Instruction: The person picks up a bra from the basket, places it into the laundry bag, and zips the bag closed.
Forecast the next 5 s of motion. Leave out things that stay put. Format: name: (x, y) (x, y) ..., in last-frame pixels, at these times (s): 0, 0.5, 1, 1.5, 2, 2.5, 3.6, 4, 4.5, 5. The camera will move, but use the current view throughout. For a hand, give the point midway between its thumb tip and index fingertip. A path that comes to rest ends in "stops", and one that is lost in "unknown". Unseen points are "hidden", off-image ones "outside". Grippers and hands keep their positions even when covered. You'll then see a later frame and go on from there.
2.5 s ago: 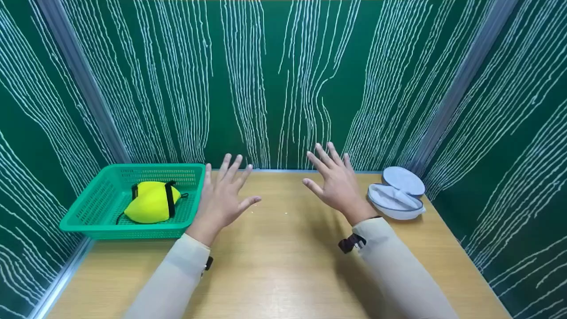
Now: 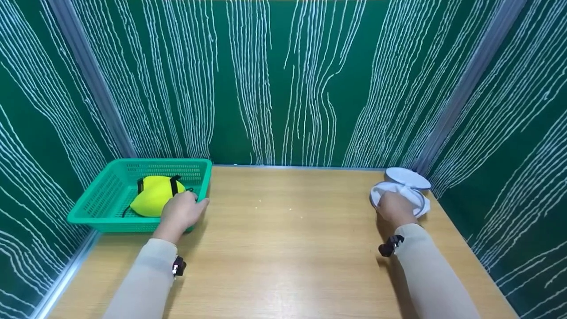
round white mesh laundry bag: hidden hidden (384, 190) (373, 191) (365, 191) (347, 192) (305, 198) (295, 203) (288, 207) (288, 209)

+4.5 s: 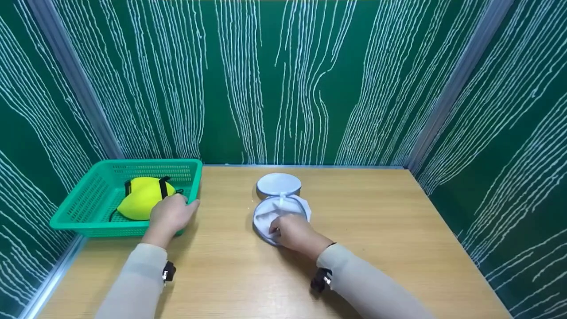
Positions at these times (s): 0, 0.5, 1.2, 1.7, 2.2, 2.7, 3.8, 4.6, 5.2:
yellow bra with black straps: (143, 198) (143, 198) (143, 198) (148, 198) (152, 198) (158, 202) (153, 186) (191, 164) (221, 165)
left hand: (205, 206) (206, 205) (186, 186) unknown
right hand: (285, 234) (285, 235) (289, 221) (312, 204) (314, 211) (312, 213) (311, 207) stops

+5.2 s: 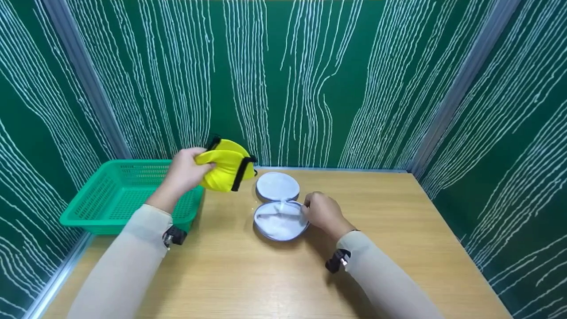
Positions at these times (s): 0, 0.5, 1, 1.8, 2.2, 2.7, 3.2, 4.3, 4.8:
yellow bra with black straps: (227, 165) (254, 184) (275, 203) (280, 225) (279, 224) (275, 220) (275, 220) (275, 215) (278, 212)
round white mesh laundry bag: (280, 210) (281, 214) (282, 226) (284, 212) (283, 213) (280, 211) (281, 211) (282, 206) (283, 215)
left hand: (225, 160) (253, 176) (275, 195) (280, 221) (277, 219) (267, 197) (264, 212) (272, 208) (272, 194)
right hand: (315, 207) (314, 207) (313, 206) (310, 197) (311, 195) (309, 201) (311, 201) (278, 217) (286, 214)

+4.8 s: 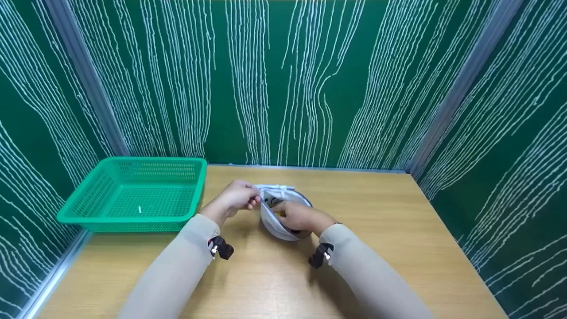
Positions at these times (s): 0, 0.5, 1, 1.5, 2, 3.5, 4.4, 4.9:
yellow bra with black straps: (278, 211) (280, 224) (284, 213) stops
left hand: (272, 193) (289, 222) (290, 216) (286, 211) (271, 188) stops
right hand: (286, 213) (288, 221) (294, 216) (294, 212) (292, 198) (310, 184) (309, 178) (312, 176)

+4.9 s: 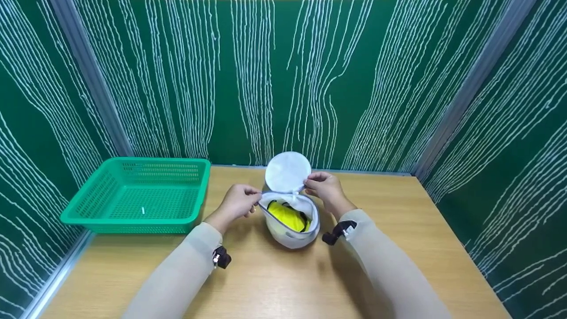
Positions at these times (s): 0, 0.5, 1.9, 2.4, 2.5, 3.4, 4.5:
left hand: (273, 194) (272, 195) (272, 195) (285, 186) (288, 189) (293, 191) (289, 193)
right hand: (317, 178) (321, 174) (324, 203) (325, 204) (324, 202) (305, 193) (308, 193)

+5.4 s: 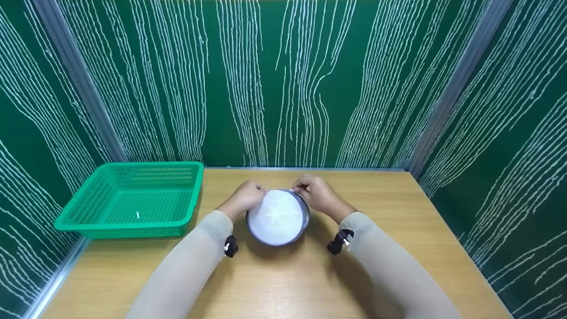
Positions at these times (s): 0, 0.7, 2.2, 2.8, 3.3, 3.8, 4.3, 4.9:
left hand: (276, 192) (292, 190) (290, 193) (284, 192) (274, 196) (267, 197) (280, 192) (293, 193)

